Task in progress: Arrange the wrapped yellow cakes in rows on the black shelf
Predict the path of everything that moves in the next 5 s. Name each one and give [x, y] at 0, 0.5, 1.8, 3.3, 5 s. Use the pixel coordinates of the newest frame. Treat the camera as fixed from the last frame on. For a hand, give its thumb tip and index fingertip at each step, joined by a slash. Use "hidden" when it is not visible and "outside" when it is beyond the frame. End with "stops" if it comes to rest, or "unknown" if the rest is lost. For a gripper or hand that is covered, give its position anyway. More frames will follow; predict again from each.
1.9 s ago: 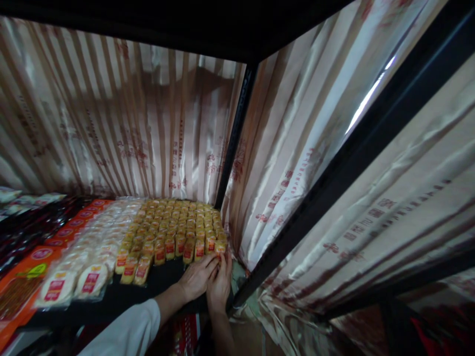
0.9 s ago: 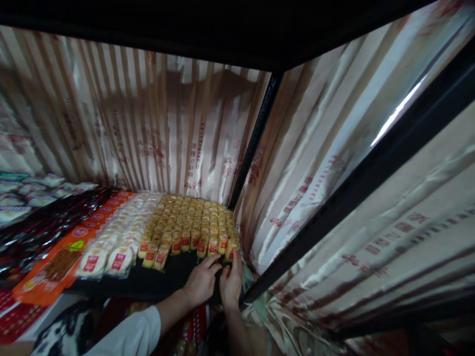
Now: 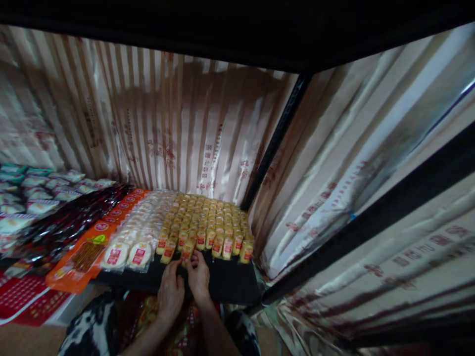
wrapped yellow cake: [186, 254] [228, 258] [237, 253] stops
wrapped yellow cake: [168, 252] [168, 252] [168, 252] [194, 253] [207, 250]
left hand: [177, 276]/[182, 260] [222, 267]/[225, 260] [235, 259]/[237, 261] [190, 260]/[190, 254] unknown
right hand: [189, 259]/[190, 253] [231, 267]/[233, 256] [244, 272]/[245, 255] [203, 265]/[199, 253] [169, 326]/[162, 324]

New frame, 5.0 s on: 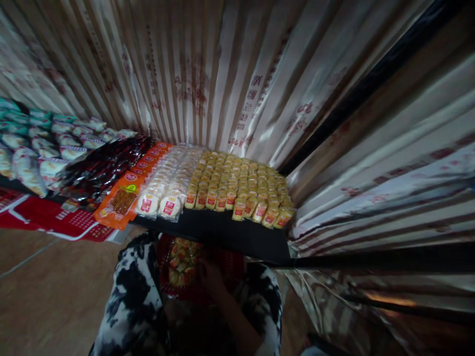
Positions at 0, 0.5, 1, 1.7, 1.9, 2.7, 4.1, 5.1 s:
wrapped yellow cake: hidden hidden hidden [215, 232] [223, 222] [231, 207] stops

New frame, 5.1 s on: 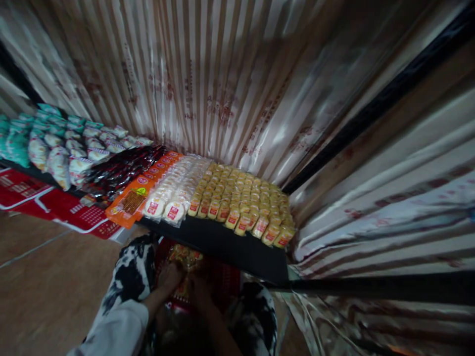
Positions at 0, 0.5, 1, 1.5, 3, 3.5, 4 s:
wrapped yellow cake: hidden hidden hidden [218, 264] [258, 231] [258, 231] [263, 231]

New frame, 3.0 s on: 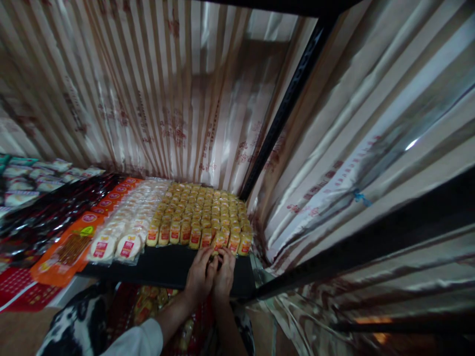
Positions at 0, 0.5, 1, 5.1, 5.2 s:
left hand: [211, 263]/[214, 249] [210, 264]/[215, 251] [217, 263]/[223, 251] [169, 314]/[170, 312] [171, 312]/[172, 313]

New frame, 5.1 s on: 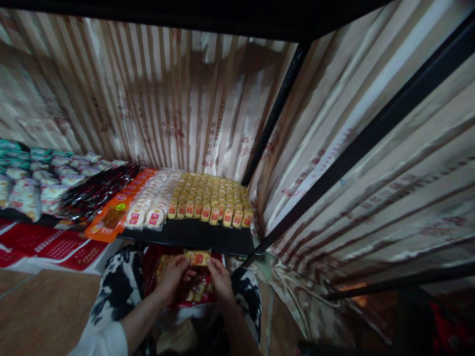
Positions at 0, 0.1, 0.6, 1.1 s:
wrapped yellow cake: [197, 258] [200, 258] [208, 248] [220, 224]
left hand: [192, 258]/[192, 258] [193, 257]/[193, 258] [208, 245]/[204, 246] [217, 224]/[215, 218]
right hand: [208, 257]/[205, 260] [209, 258]/[206, 259] [211, 255]/[215, 253] [227, 250]/[225, 239]

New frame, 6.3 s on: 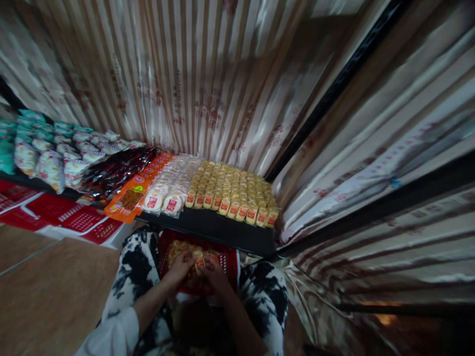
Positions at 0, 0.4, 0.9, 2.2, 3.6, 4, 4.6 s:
wrapped yellow cake: [200, 261] [209, 246] [202, 214] [190, 204] stops
left hand: [194, 255]/[194, 253] [205, 246]/[206, 236] [195, 226]/[200, 217] [190, 229]/[196, 222] unknown

